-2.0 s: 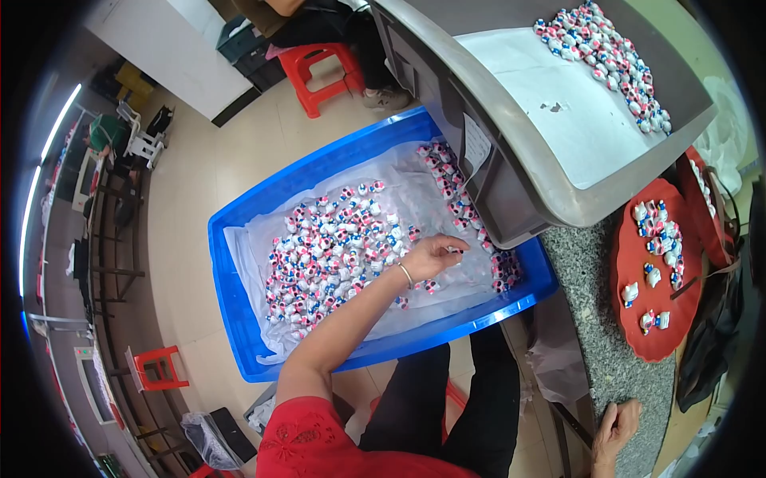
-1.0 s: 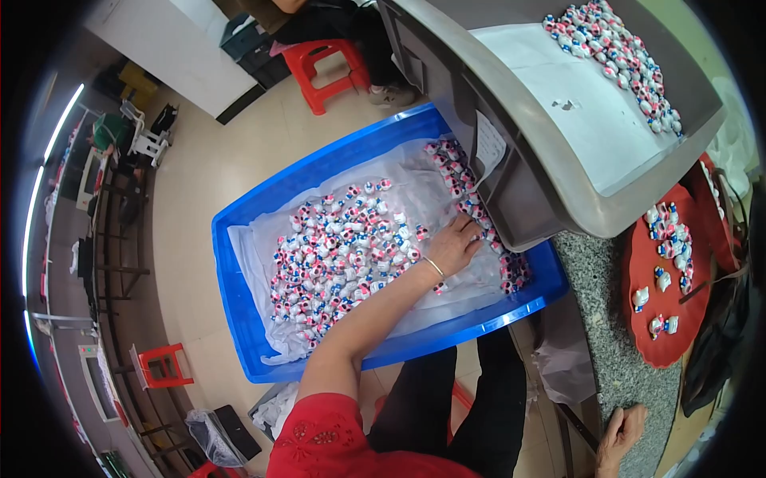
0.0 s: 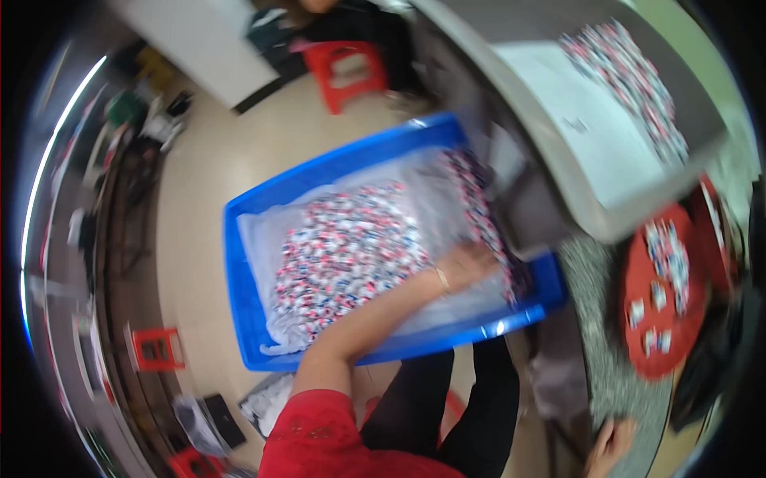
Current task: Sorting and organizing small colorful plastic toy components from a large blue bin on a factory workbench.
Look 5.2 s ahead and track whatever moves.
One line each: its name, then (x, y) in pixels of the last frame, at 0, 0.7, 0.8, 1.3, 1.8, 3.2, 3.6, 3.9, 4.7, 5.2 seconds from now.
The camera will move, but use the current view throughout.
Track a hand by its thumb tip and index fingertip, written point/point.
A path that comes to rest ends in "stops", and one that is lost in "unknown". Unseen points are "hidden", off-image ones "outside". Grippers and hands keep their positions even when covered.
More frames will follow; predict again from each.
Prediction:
white, pink and blue toy figure: hidden hidden hidden hidden hidden hidden hidden hidden (493, 292) (508, 285)
left hand: (485, 273)/(494, 267) (423, 332)/(432, 323) (403, 340)/(412, 331) (399, 308)/(406, 300) (418, 291)/(429, 283) (486, 289)/(491, 274) (496, 280)/(503, 266) (446, 247)/(450, 240) (487, 296)/(498, 288) (503, 290)/(511, 282)
right hand: (613, 424)/(611, 438) outside outside (569, 467)/outside (601, 439)/(598, 455) (605, 427)/(603, 442) (611, 418)/(609, 432) (604, 434)/(600, 448) (615, 416)/(613, 430) (617, 410)/(617, 424)

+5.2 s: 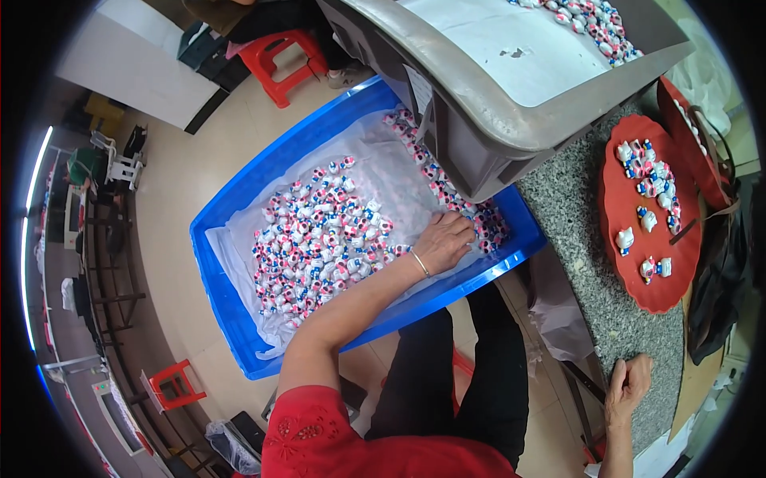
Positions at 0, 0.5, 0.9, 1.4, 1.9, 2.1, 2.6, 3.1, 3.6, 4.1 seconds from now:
white, pink and blue toy figure: hidden hidden (408, 216) (466, 251) (455, 257) hidden hidden hidden hidden hidden
white, pink and blue toy figure: hidden (397, 255) (397, 255) (397, 255) (397, 255) (397, 255) (429, 263) (460, 258) (461, 261) (454, 260)
left hand: (466, 249)/(472, 239) (373, 210)/(369, 203) (406, 228)/(415, 211) (459, 259)/(468, 249) (450, 259)/(454, 250) (406, 254)/(410, 246) (431, 263)/(440, 251) (461, 261)/(466, 253) (458, 264)/(464, 257) (421, 253)/(426, 248)
right hand: (624, 360)/(626, 376) (621, 375)/(623, 393) (616, 366)/(616, 382) (616, 355)/(617, 372) (611, 363)/(612, 380) (615, 368)/(616, 386) (610, 370)/(612, 387) (611, 363)/(614, 381) (608, 363)/(611, 381) (610, 370)/(612, 387)

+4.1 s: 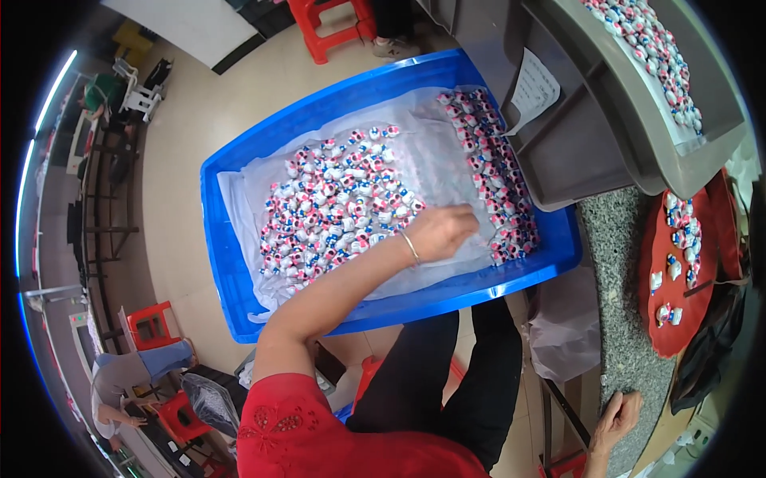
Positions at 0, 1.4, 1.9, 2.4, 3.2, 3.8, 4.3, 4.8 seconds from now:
white, pink and blue toy figure: hidden hidden hidden (382, 129) (423, 121) stops
white, pink and blue toy figure: hidden hidden hidden hidden hidden (365, 127) (383, 120) (430, 125)
left hand: (465, 241)/(471, 237) (414, 98)/(408, 96) (385, 100)/(382, 100) (372, 133)/(375, 124) (418, 126)/(419, 113) (422, 118)/(411, 100) (384, 126)/(385, 120) (435, 128)/(426, 122)

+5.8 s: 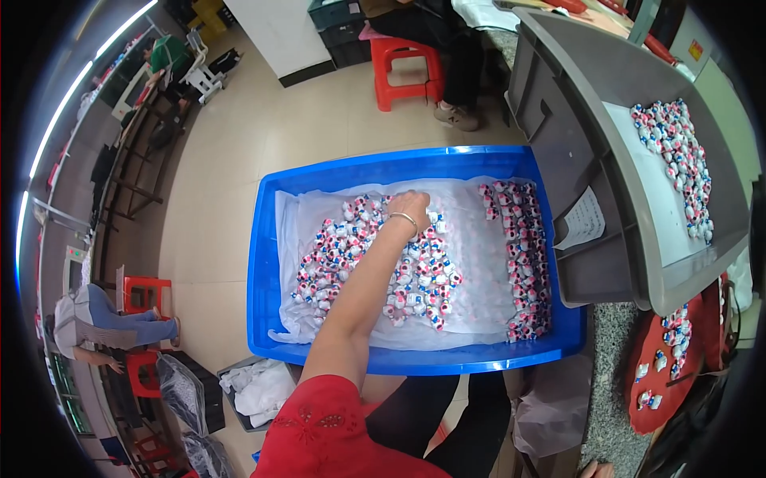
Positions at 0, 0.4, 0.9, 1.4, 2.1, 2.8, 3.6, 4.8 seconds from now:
white, pink and blue toy figure: hidden (481, 228) (502, 220) (501, 214) (502, 223) stops
left hand: (420, 214)/(423, 206) (481, 231)/(485, 225) (500, 228)/(505, 215) (497, 231)/(504, 219) (454, 226)/(460, 220) (504, 242)/(503, 231) (479, 234)/(479, 225) (506, 249)/(509, 239)
right hand: (596, 461)/(590, 474) (598, 457)/(592, 473) (603, 452)/(597, 467) (604, 452)/(598, 468) (600, 455)/(593, 470) (608, 449)/(602, 462) (602, 456)/(596, 471) (605, 453)/(600, 466)

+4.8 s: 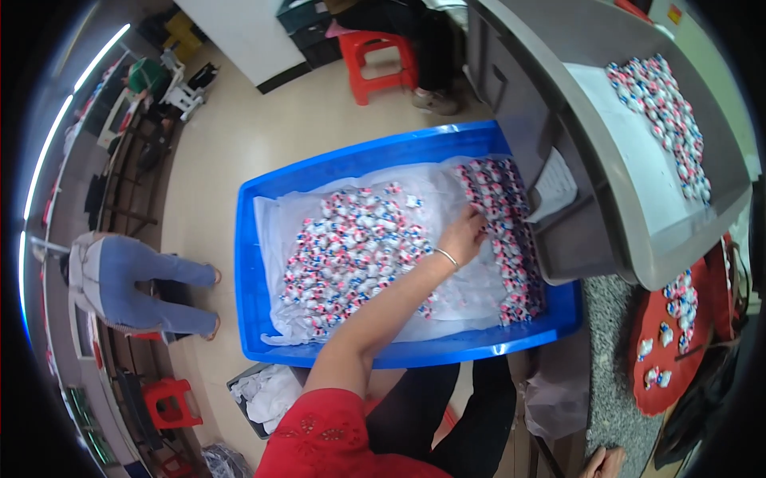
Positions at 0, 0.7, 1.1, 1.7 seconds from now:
left hand: (483, 233)/(485, 222) (464, 231)/(470, 223) (489, 256)/(485, 248) (481, 245)/(481, 241)

